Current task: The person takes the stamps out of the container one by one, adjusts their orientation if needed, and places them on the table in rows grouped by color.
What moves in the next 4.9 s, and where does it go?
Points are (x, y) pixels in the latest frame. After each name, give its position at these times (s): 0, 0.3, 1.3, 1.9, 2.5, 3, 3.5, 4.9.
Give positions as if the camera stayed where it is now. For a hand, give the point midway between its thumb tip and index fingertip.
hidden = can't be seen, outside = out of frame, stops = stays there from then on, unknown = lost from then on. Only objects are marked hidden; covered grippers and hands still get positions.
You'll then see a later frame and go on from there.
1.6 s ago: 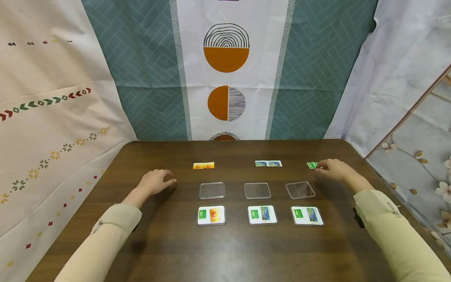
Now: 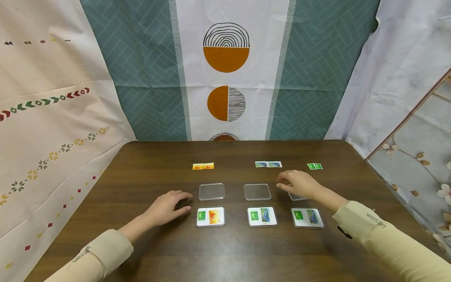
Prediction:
left hand: (188, 203) (193, 209) (198, 218) stops
right hand: (277, 185) (264, 187) (229, 205) (213, 212) (201, 216) stops

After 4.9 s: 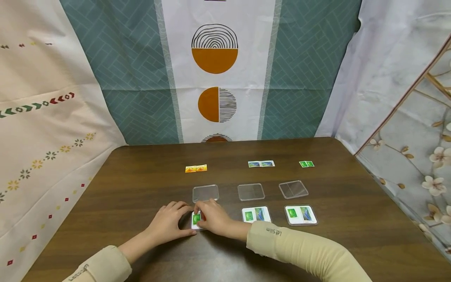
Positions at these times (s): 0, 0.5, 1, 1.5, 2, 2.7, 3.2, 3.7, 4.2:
small green stamp: (197, 219) (197, 218) (198, 219) (207, 216) (218, 210) (233, 199) (240, 189) (249, 185) (263, 181)
right hand: (194, 219) (194, 219) (195, 220) (204, 217) (215, 211) (230, 200) (238, 190) (247, 185) (261, 182)

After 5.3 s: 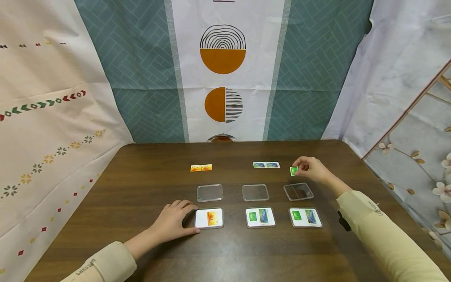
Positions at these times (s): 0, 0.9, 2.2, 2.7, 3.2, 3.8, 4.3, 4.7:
small green stamp: (295, 170) (303, 164) stops
right hand: (294, 171) (302, 164) (301, 166) stops

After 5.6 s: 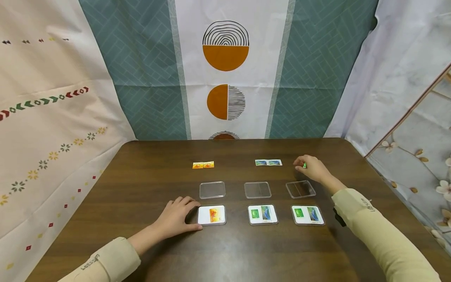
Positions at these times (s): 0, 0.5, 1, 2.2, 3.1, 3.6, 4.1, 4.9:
right hand: (294, 167) (286, 170) (276, 173) (245, 193) (227, 207) (216, 213) stops

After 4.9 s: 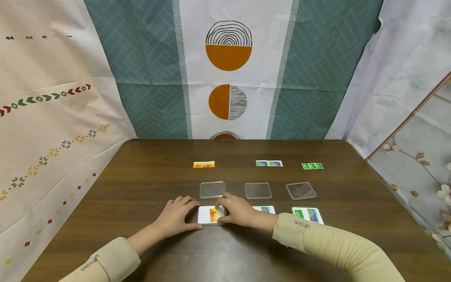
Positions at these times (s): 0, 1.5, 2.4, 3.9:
orange and yellow stamp: (215, 215) (215, 214) (218, 211) (225, 201)
right hand: (215, 216) (216, 214) (220, 214) (224, 201)

